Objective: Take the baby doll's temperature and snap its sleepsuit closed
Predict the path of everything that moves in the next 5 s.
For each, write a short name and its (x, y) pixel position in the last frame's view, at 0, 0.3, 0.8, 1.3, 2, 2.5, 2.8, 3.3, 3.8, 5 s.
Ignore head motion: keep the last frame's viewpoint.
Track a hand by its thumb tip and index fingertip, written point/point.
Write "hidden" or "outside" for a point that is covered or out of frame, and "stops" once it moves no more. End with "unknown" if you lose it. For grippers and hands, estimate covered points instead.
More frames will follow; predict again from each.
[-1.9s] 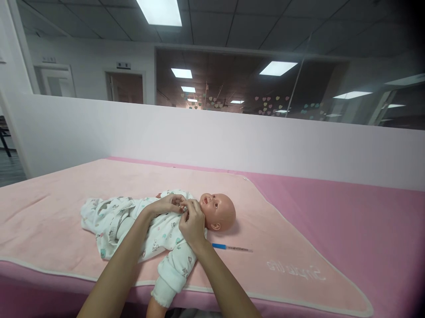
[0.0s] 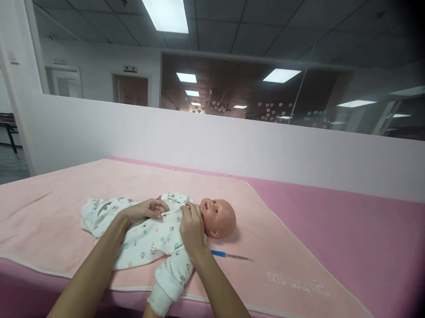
white patterned baby sleepsuit: (151, 234) (148, 238) (147, 238) (149, 238) (148, 237) (147, 236) stops
left hand: (164, 218)/(171, 210) (166, 219)/(170, 213) (165, 224)/(171, 219) (169, 222)/(172, 217) (168, 219)/(170, 219) (168, 214)/(172, 210) (158, 212)/(161, 211) (152, 217)/(157, 213) (152, 225)/(156, 219) (150, 220)/(153, 217)
right hand: (186, 213)/(178, 209) (171, 216)/(167, 213) (177, 217)/(173, 217) (177, 215)/(172, 214) (175, 213)/(169, 212) (176, 217)/(170, 212) (165, 218)/(158, 216) (158, 215)/(160, 217) stops

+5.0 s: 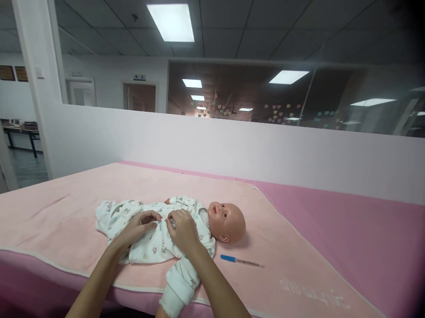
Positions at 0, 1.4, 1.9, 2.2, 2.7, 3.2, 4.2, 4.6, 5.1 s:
glass thermometer with blue cap: (242, 261) (242, 261) (242, 261) (242, 261) (245, 264) (229, 215) (237, 148) (222, 211) (237, 258)
white patterned baby sleepsuit: (154, 238) (150, 228) (155, 234) (162, 234) (168, 238) (166, 240) (164, 236) stops
right hand: (169, 217)/(168, 220) (168, 219)/(167, 222) (174, 225)/(170, 226) (240, 258)/(236, 255) (261, 263)/(257, 269) (255, 189)/(275, 212) (254, 137)/(268, 163) (243, 187)/(256, 214) (249, 243)/(254, 257)

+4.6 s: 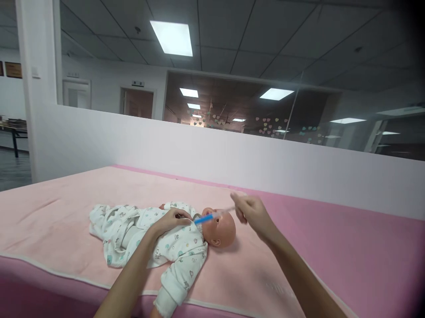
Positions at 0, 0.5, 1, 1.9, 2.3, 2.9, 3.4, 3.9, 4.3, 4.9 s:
glass thermometer with blue cap: (214, 215) (227, 262) stops
left hand: (190, 222)/(192, 221) (190, 223)/(191, 222) (189, 223)/(190, 222) (190, 217)/(194, 216) (189, 216)/(191, 216) (189, 218)/(190, 215) (189, 218)/(189, 216) (187, 218)/(190, 212) (185, 218)/(188, 209) (183, 215)/(184, 207)
right hand: (233, 194)/(244, 218) (238, 248)/(243, 261) (236, 237)/(239, 249) (190, 221)/(185, 215) (190, 219)/(186, 214) (191, 219)/(190, 211) (193, 219)/(189, 213) (194, 219)/(190, 213) (194, 220)/(189, 214) (193, 219)/(186, 214)

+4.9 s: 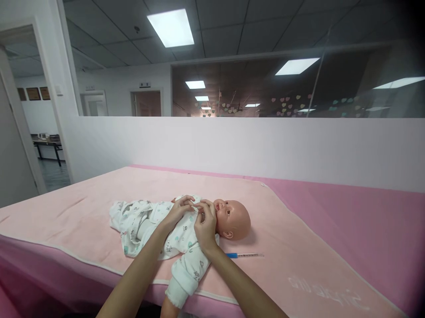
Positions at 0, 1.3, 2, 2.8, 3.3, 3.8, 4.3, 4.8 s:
left hand: (193, 208)/(194, 200) (195, 208)/(196, 197) (190, 199)/(192, 196) (181, 214)/(183, 216) (179, 211)/(181, 211) stops
right hand: (203, 211)/(195, 206) (203, 210)/(197, 207) (198, 211)/(195, 204) (183, 216)/(179, 214) (181, 213)/(181, 211) (181, 213)/(183, 213) (183, 213)/(183, 216) (182, 214)/(182, 217)

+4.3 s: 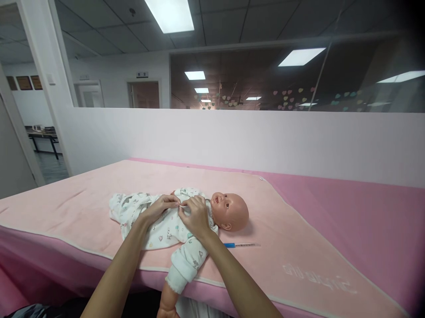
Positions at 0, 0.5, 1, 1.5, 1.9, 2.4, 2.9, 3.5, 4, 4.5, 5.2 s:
glass thermometer with blue cap: (241, 245) (241, 245) (241, 245) (241, 245) (241, 245) (241, 245) (241, 245) (241, 245) (241, 245) (228, 219) hidden
white patterned baby sleepsuit: (165, 228) (165, 228) (164, 228) (163, 228) (161, 227) (159, 228) (160, 227) (160, 228) (165, 225) (173, 225) (170, 223)
left hand: (180, 205)/(181, 205) (179, 206)/(180, 207) (179, 207)/(180, 206) (169, 211)/(173, 207) (165, 210)/(170, 202) (165, 209)/(170, 200) (164, 208)/(169, 198) (166, 209)/(171, 201) (183, 201)/(183, 202) (197, 200)/(197, 203) (188, 193)/(189, 188)
right hand: (182, 205)/(183, 208) (181, 206)/(182, 209) (183, 207)/(184, 211) (186, 208)/(186, 215) (172, 214)/(164, 211) (167, 211)/(165, 210) (167, 211)/(167, 209) (169, 214)/(165, 210) (254, 245)/(247, 237) (244, 223)/(239, 230) (204, 195)/(204, 197)

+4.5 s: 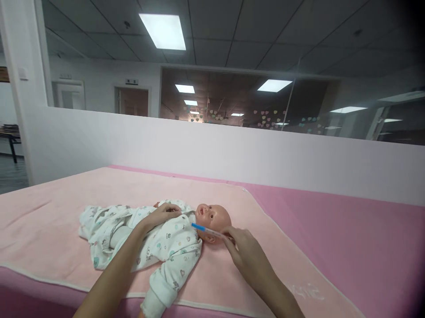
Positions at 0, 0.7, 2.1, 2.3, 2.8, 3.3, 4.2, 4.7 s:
left hand: (180, 212)/(181, 215) (171, 205)/(173, 200) (167, 206)/(168, 200) stops
right hand: (226, 235)/(221, 242) (188, 207)/(187, 209) (206, 201)/(205, 208) (208, 201)/(207, 206) (223, 207)/(214, 212) unknown

